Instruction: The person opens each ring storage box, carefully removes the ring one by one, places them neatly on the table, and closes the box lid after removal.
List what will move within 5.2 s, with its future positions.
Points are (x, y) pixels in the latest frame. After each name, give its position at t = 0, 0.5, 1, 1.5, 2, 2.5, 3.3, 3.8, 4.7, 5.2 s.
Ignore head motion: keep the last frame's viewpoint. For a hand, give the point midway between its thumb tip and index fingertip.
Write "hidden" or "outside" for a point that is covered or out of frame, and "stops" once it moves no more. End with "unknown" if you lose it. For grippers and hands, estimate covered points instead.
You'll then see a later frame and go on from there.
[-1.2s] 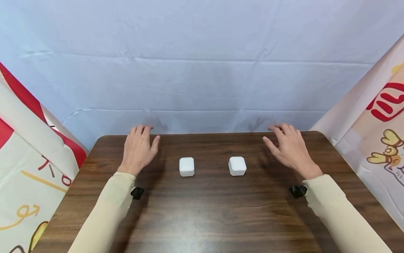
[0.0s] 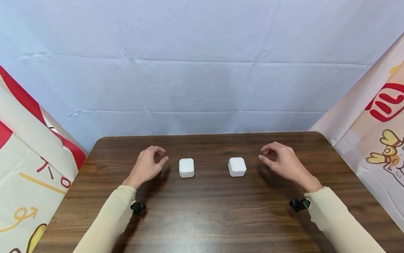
left hand: (171, 155) (176, 160) (183, 166) (187, 168) (188, 168) stops
right hand: (265, 155) (261, 159) (253, 163) (244, 168) (235, 170) (225, 170) (215, 168) (209, 168) (198, 164) (195, 165)

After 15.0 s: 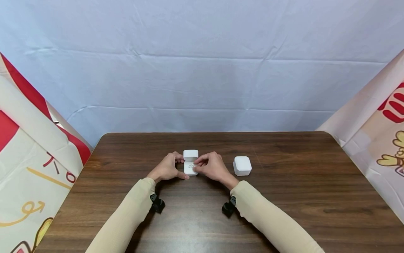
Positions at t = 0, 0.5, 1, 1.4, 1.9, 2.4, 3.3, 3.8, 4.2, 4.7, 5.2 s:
silver ring: (191, 167) (191, 167) (191, 167) (191, 166) (191, 167) (191, 167) (192, 167) (192, 166) (192, 168) (193, 172) (195, 181)
right hand: (198, 166) (198, 166) (198, 166) (198, 166) (198, 166) (198, 166) (198, 166) (197, 166) (197, 168) (199, 174) (201, 183)

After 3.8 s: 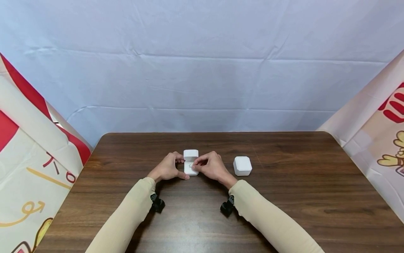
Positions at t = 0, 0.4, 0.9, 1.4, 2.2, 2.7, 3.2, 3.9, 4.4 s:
silver ring: (192, 167) (192, 168) (193, 173) (195, 182) (195, 188) stops
right hand: (198, 167) (198, 168) (199, 174) (202, 183) (202, 189) stops

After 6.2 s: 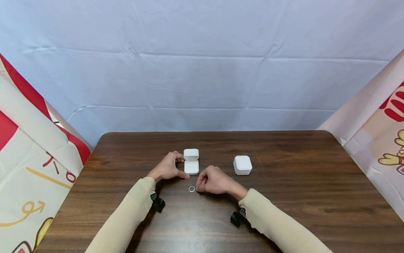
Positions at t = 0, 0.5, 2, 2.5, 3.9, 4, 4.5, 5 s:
right hand: (202, 189) (203, 181) (201, 152) (200, 152) (198, 155) stops

